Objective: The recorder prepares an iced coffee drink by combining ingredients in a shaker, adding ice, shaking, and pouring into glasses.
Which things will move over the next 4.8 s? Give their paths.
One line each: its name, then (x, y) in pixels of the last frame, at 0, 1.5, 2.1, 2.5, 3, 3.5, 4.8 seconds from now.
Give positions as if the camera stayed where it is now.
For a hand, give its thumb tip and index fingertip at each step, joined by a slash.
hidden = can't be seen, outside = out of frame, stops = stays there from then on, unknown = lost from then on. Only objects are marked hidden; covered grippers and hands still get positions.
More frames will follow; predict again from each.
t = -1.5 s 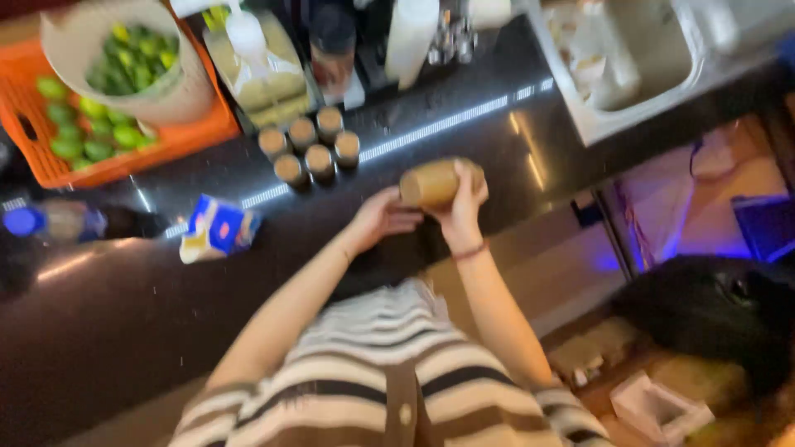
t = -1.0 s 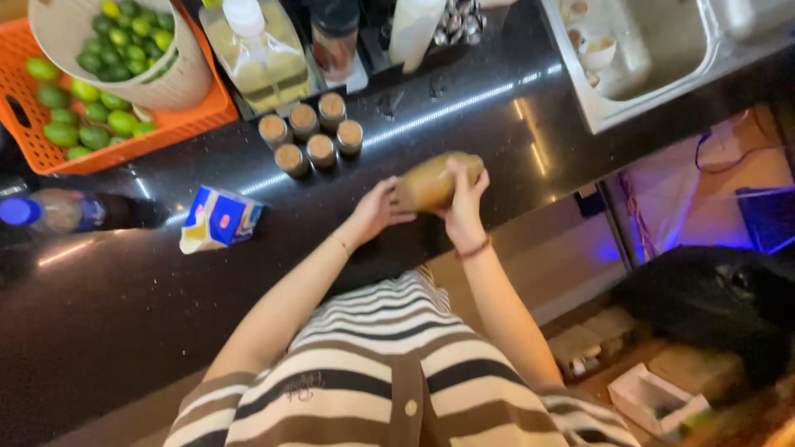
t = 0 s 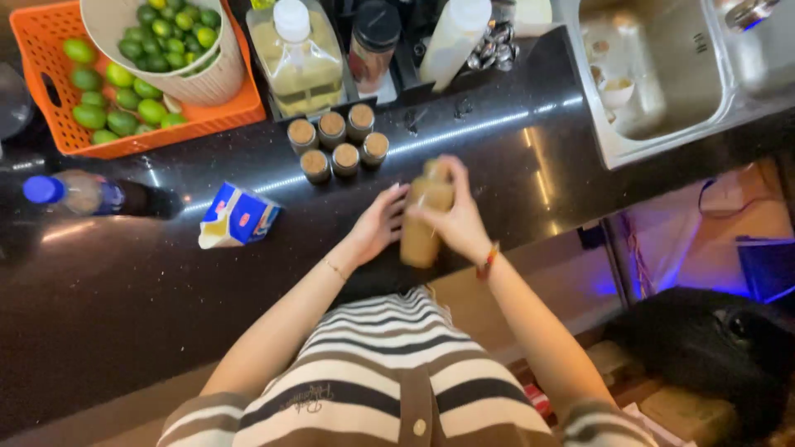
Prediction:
clear plastic shaker cup: (422, 236) (418, 220) (419, 232) (322, 342) outside (198, 440) (303, 353)
domed shaker strainer lid: (432, 192) (432, 193) (444, 213) (318, 288) outside (149, 420) (310, 339)
small clear shaker cap: (436, 169) (439, 184) (455, 207) (315, 267) hidden hidden hidden
left hand: (393, 190)/(411, 188) (392, 210)/(411, 206) (388, 219)/(413, 215) (277, 296)/(296, 252) outside (116, 443)/(118, 411) (321, 417)/(291, 344)
right hand: (413, 211)/(441, 158) (446, 193)/(426, 189) (449, 215)/(433, 204) (320, 316)/(321, 239) (157, 433)/(126, 382) (142, 431)/(143, 398) (298, 353)/(315, 328)

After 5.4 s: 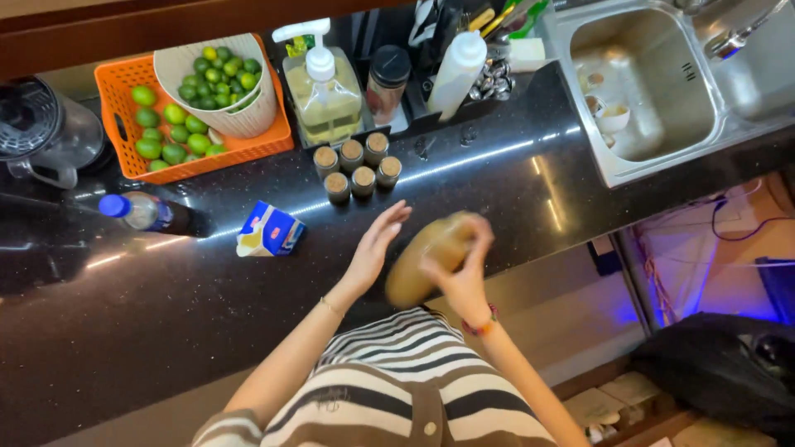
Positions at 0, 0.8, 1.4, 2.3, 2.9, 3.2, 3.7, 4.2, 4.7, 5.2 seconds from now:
clear plastic shaker cup: (417, 273) (450, 296) (418, 259) stops
domed shaker strainer lid: (450, 238) (479, 274) (420, 251) stops
small clear shaker cap: (465, 225) (493, 267) (424, 246) (418, 246) (424, 251) (416, 246) stops
left hand: (395, 225)/(402, 201) (399, 256)/(412, 251) (420, 265)/(423, 233) (423, 262)/(413, 233) (432, 269)/(420, 240) (421, 260)/(411, 232) (422, 261)/(413, 231) (425, 264)/(417, 235) (425, 258)/(423, 226) (428, 263)/(430, 235)
right hand: (425, 263)/(474, 219) (465, 273)/(482, 252) (402, 273)/(430, 229) (394, 267)/(428, 229) stops

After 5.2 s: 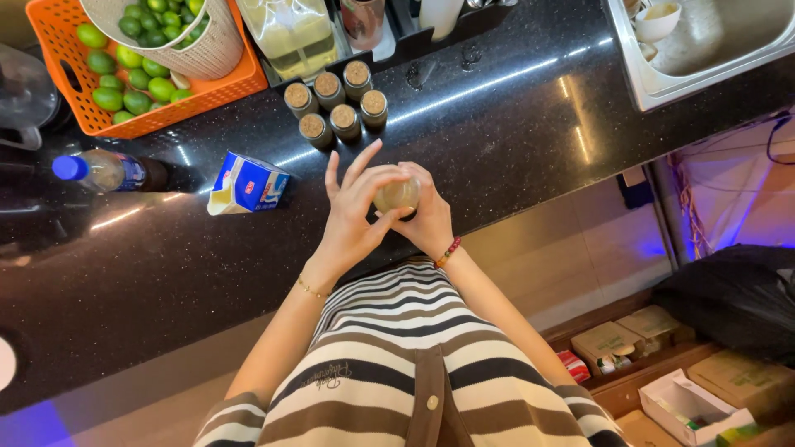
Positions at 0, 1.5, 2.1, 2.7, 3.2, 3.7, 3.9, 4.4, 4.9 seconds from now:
domed shaker strainer lid: (396, 192) (393, 187) (393, 186) (391, 181) (391, 182) (385, 186) stops
small clear shaker cap: (394, 191) (392, 184) (355, 181) (312, 186) stops
left hand: (406, 210)/(405, 178) (395, 198)/(386, 165) (362, 206)/(337, 170) (395, 211)/(357, 155) (402, 202)/(384, 160) (405, 206)/(382, 158) (406, 205)/(383, 160) (403, 198)/(387, 162) (403, 197)/(386, 160)
right hand: (379, 212)/(407, 168) (380, 207)/(406, 162) (376, 212)/(401, 159) (374, 203)/(400, 156) (377, 208)/(392, 153) (388, 213)/(383, 157) (389, 213)/(385, 157) (379, 211)/(381, 156) (372, 207)/(387, 154)

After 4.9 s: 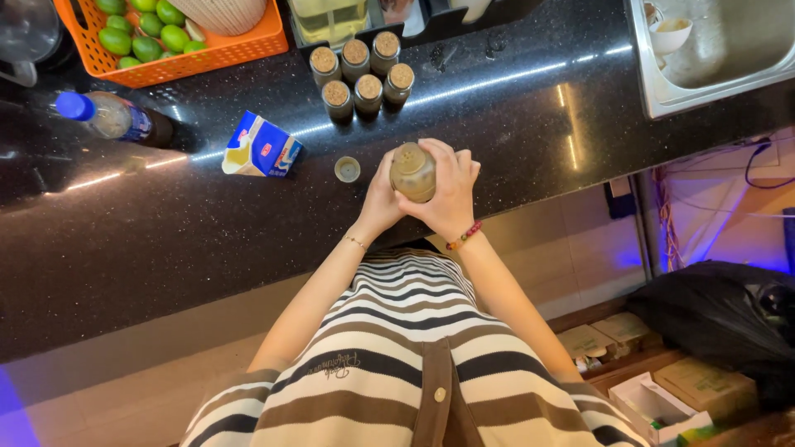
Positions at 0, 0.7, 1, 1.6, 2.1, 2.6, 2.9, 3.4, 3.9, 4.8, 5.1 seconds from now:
clear plastic shaker cup: (411, 181) (411, 174) (415, 179) (416, 175) (419, 177) (419, 175) (417, 174) (419, 175) (421, 172) stops
domed shaker strainer lid: (414, 169) (435, 151) (419, 173) (425, 165) (454, 150) (429, 171) (450, 159) (424, 169) (447, 162) (433, 171) (448, 162)
left hand: (423, 188)/(410, 149) (425, 197)/(406, 145) (425, 189)/(410, 150) (431, 194)/(410, 149) (429, 201)/(413, 149) (429, 190)/(413, 150) (430, 198)/(412, 148) (431, 188)/(413, 146) (437, 194)/(416, 146) (436, 188)/(419, 147) (441, 196)/(422, 146)
right hand: (397, 195)/(422, 143) (411, 167)/(461, 117) (398, 188)/(437, 151) (399, 181)/(449, 143) (452, 154)/(489, 127) (402, 184)/(449, 151) (432, 167)/(486, 135) (397, 181)/(438, 154) (425, 173)/(483, 141) (408, 191)/(452, 154) (434, 171)/(485, 139)

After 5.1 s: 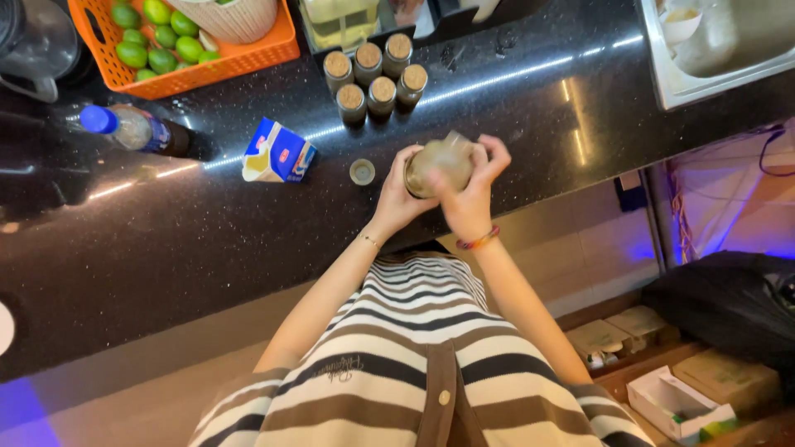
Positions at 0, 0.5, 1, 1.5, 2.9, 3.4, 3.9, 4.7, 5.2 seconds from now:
clear plastic shaker cup: (425, 175) (443, 201) stops
domed shaker strainer lid: (445, 163) (470, 169) (514, 169) (672, 100) hidden outside outside hidden hidden
small clear shaker cap: (361, 171) (361, 171) (382, 163) hidden hidden hidden hidden hidden hidden
clear drinking glass: hidden hidden hidden hidden hidden (553, 17) (354, 311) (274, 317) (256, 285)
left hand: (441, 197)/(420, 148) (419, 205)/(389, 148) (408, 173)/(387, 138) (708, 123)/(747, 52) (404, 283)/(379, 318) (423, 362)/(433, 208) (385, 334)/(342, 255) (297, 344)/(273, 290) (282, 300)/(249, 262)
right hand: (431, 172)/(481, 138) (509, 150)/(469, 151) (558, 154)/(514, 148) (716, 82)/(664, 84) unknown

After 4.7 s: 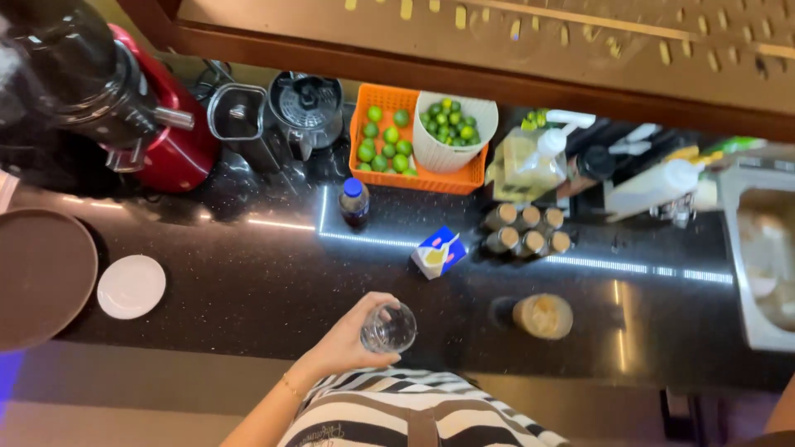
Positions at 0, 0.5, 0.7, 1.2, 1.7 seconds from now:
clear drinking glass: (388, 329) (371, 301) (382, 303) (392, 304) (393, 303)
clear drinking glass: hidden hidden (614, 295) (443, 311) (439, 297)
left hand: (395, 361)/(397, 307) (382, 324)/(376, 281) (390, 324)/(384, 280) (403, 325)/(390, 281) (399, 320)/(397, 280)

